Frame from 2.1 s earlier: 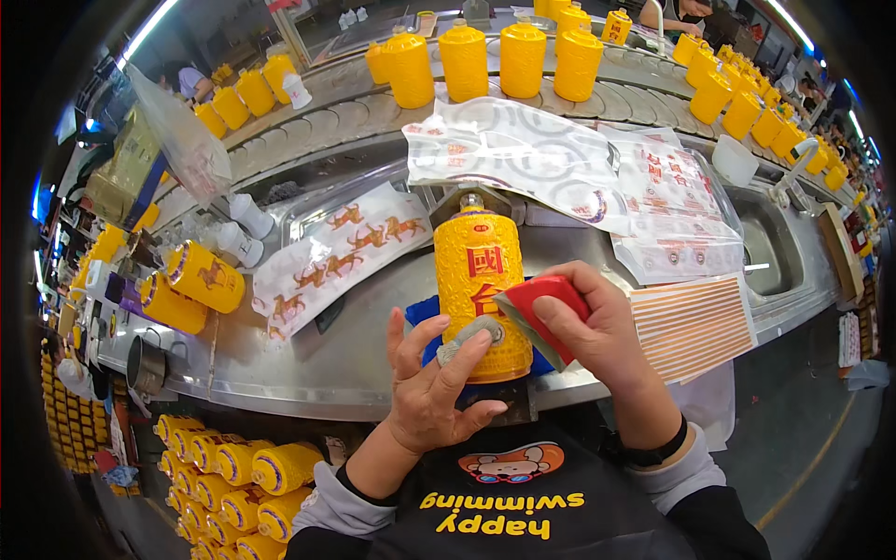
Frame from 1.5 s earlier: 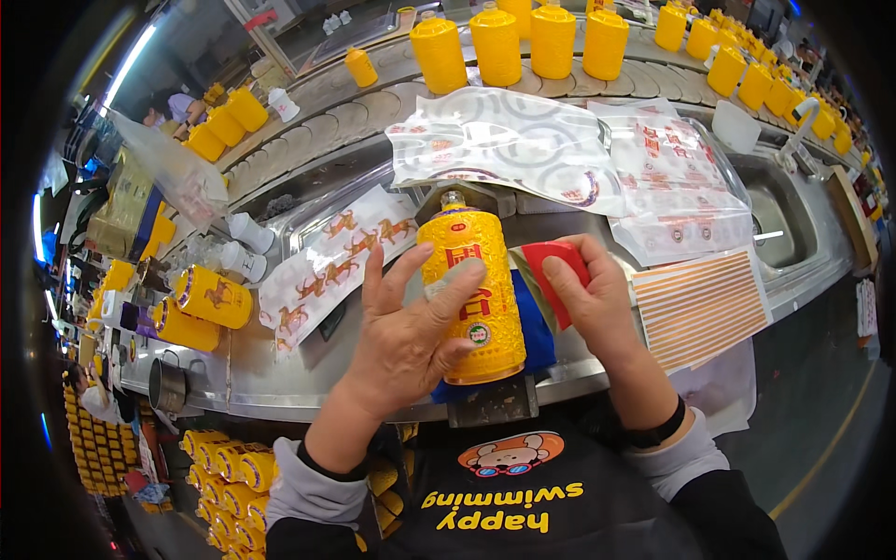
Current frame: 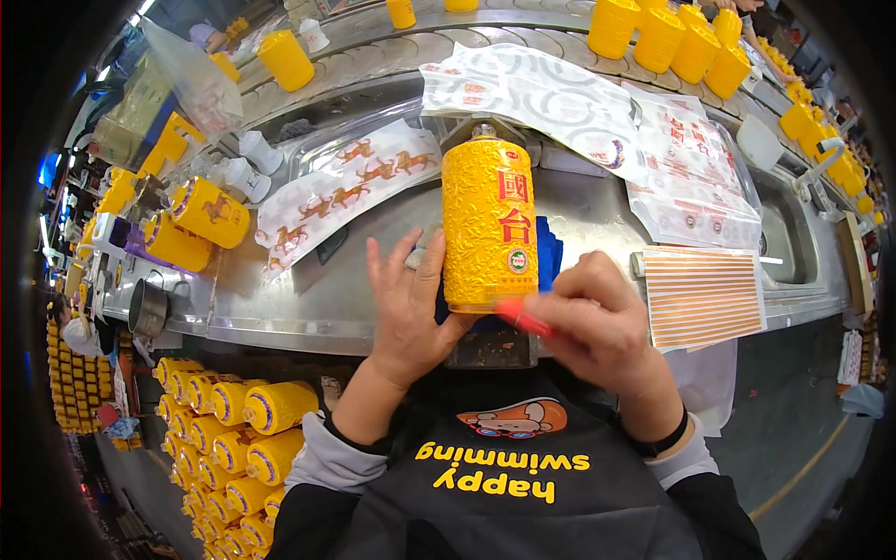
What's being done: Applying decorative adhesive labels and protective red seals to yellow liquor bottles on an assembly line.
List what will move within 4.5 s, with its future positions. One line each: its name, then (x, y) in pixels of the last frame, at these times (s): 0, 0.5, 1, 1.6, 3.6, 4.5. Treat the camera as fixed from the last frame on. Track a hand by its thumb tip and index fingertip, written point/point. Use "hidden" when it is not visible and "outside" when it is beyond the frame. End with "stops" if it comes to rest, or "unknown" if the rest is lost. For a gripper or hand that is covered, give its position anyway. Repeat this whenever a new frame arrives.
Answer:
yellow liquor bottle: (489, 224) (484, 226) (490, 232) (493, 231) (165, 285) (165, 285)
yellow liquor bottle: hidden hidden hidden hidden (580, 21) (343, 154)
red scraper: (526, 318) (564, 280) (566, 217) (571, 243) hidden hidden
left hand: (484, 306)/(443, 230) (483, 313)/(455, 247) (495, 313)/(464, 226) (481, 112)/(505, 131) (91, 254)/(80, 237) (396, 210)/(265, 124)
right hand: (535, 347)/(525, 329) (554, 292)/(562, 267) (558, 197)/(566, 191) (563, 248)/(571, 230) outside (345, 69)/(358, 55)

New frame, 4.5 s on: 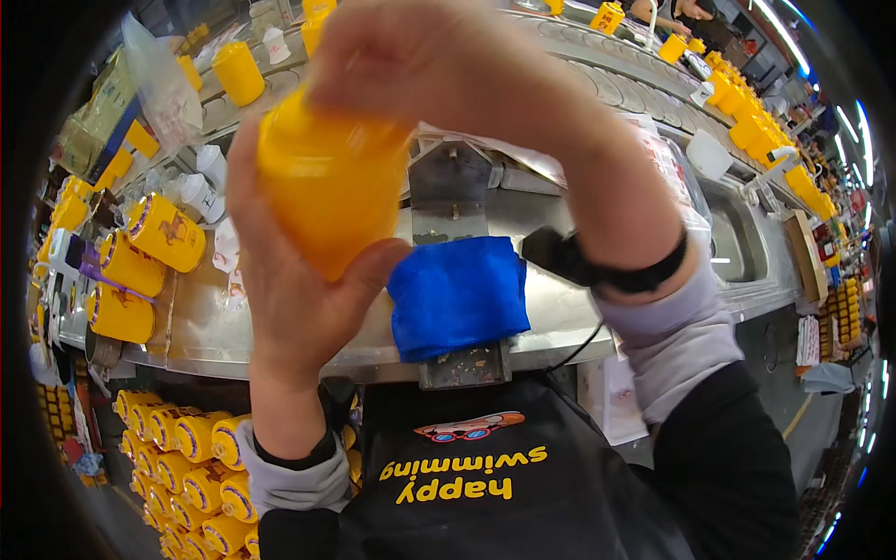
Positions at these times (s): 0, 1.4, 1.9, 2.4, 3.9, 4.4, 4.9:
yellow liquor bottle: (330, 175) (321, 314) (320, 315) (319, 314) (311, 317) (325, 310) (323, 305)
curved purple decal strip: hidden hidden hidden (521, 175) (627, 160) (623, 159) (618, 158)
left hand: (382, 236)/(249, 137) (338, 358)/(239, 309) (341, 361)/(241, 312) (340, 362)/(240, 313) (318, 354)/(227, 311) (350, 352)/(247, 312) (304, 300)/(300, 240)
right hand: (338, 83)/(351, 70) (571, 196)/(577, 191) (535, 192)/(537, 179) (540, 182)/(543, 180) (628, 173)/(632, 170) (625, 158)/(625, 152) (632, 163)/(639, 157)

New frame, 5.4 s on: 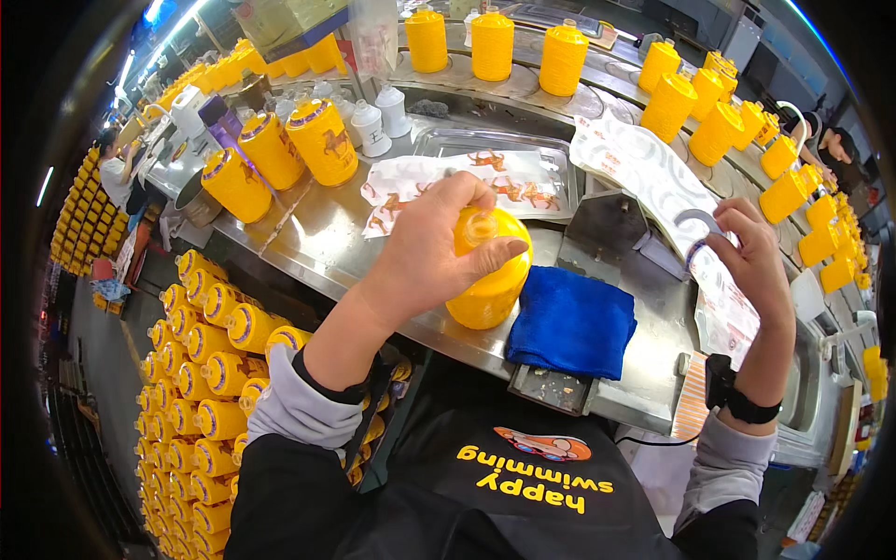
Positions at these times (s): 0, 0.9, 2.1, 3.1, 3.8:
curved purple decal strip: (699, 231) (726, 194) (642, 190) (481, 224) (499, 279)
left hand: (512, 240)/(481, 212) (493, 258)/(493, 232) (508, 229)/(501, 199) (431, 216)/(471, 218) (478, 264)/(465, 226)
right hand: (713, 242)/(727, 233) (735, 192)/(745, 197) (657, 197)/(667, 187) (526, 277)/(510, 262) (535, 277)/(558, 255)

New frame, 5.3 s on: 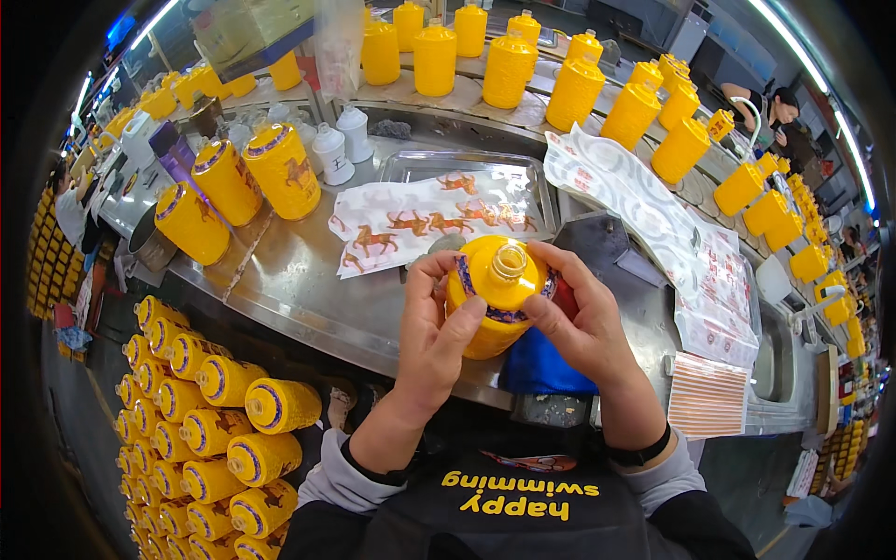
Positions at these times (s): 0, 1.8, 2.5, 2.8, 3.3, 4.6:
red scraper: (563, 295) (564, 302) (566, 297) (570, 305) (577, 323) (563, 300)
left hand: (481, 305)/(457, 255) (491, 309)/(459, 255) (478, 300)/(462, 252) (463, 275)/(461, 255) (460, 276)/(455, 267) (466, 288)/(459, 250)
right hand: (520, 310)/(534, 255) (535, 302)/(549, 281) (532, 300)/(547, 278) (547, 287)/(556, 282) (570, 288)/(570, 281) (522, 309)/(542, 265)

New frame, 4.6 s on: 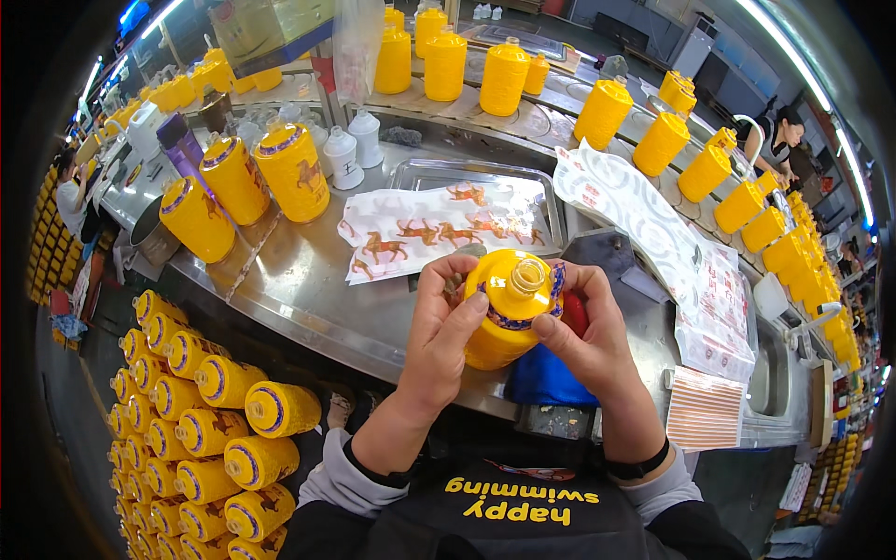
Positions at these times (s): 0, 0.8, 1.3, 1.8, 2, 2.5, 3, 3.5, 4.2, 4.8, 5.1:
yellow liquor bottle: (507, 308) (508, 308) (513, 311) (483, 307) (465, 307) (508, 311) (500, 311) (491, 310) (513, 313) stops
red scraper: (573, 314) (573, 312) (606, 319) (788, 363) hidden hidden hidden hidden hidden (614, 319) (603, 324)
curved purple decal strip: (517, 323) (515, 322) (534, 318) (773, 331) (754, 360) (742, 346) (721, 322) (674, 277) (535, 265) (536, 277) (523, 302)
left hand: (480, 298)/(473, 260) (484, 300)/(472, 260) (465, 294)/(454, 241) (432, 269)/(434, 229) (417, 271)/(415, 229) (463, 286)/(444, 239) (488, 267)/(475, 235) (449, 256)/(456, 223) (474, 307)/(477, 264) (478, 284)/(482, 273) (471, 300)/(477, 291)
right hand: (534, 321)/(553, 278) (534, 323)/(551, 280) (573, 317)/(585, 306) (788, 328)/(787, 326) (766, 361)/(768, 365) (736, 402)/(737, 398) (770, 339)/(770, 339) (694, 258)/(693, 252) (578, 283)/(584, 286) (604, 278)/(601, 282) (597, 285)/(592, 290)

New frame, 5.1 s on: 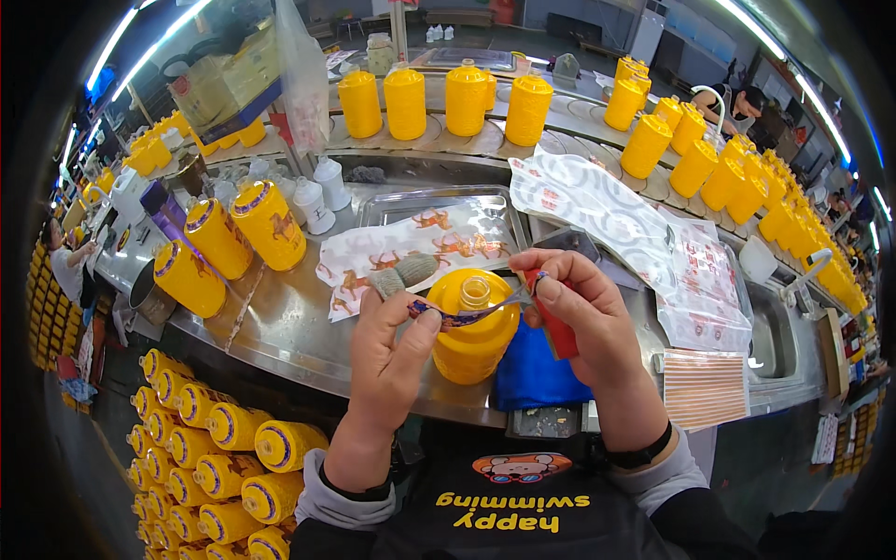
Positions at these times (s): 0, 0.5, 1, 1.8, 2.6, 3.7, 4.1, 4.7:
red scraper: (556, 322) (562, 343) hidden hidden (549, 331) (533, 317) stops
curved purple decal strip: (476, 314) (488, 336) (529, 335) (483, 282) (506, 318) (491, 325) stops
left hand: (429, 320)/(436, 311) (440, 346)/(438, 338) (512, 351)/(522, 307) (441, 247)/(420, 262) (484, 361)/(470, 340) (456, 327)/(433, 278) (455, 327)/(437, 276) (464, 331)/(436, 274)
right hand: (543, 286)/(541, 292) (550, 311)/(547, 317) (536, 347)/(543, 336) (517, 307)/(525, 310) (545, 277)/(525, 277) (501, 326)/(511, 287) stops

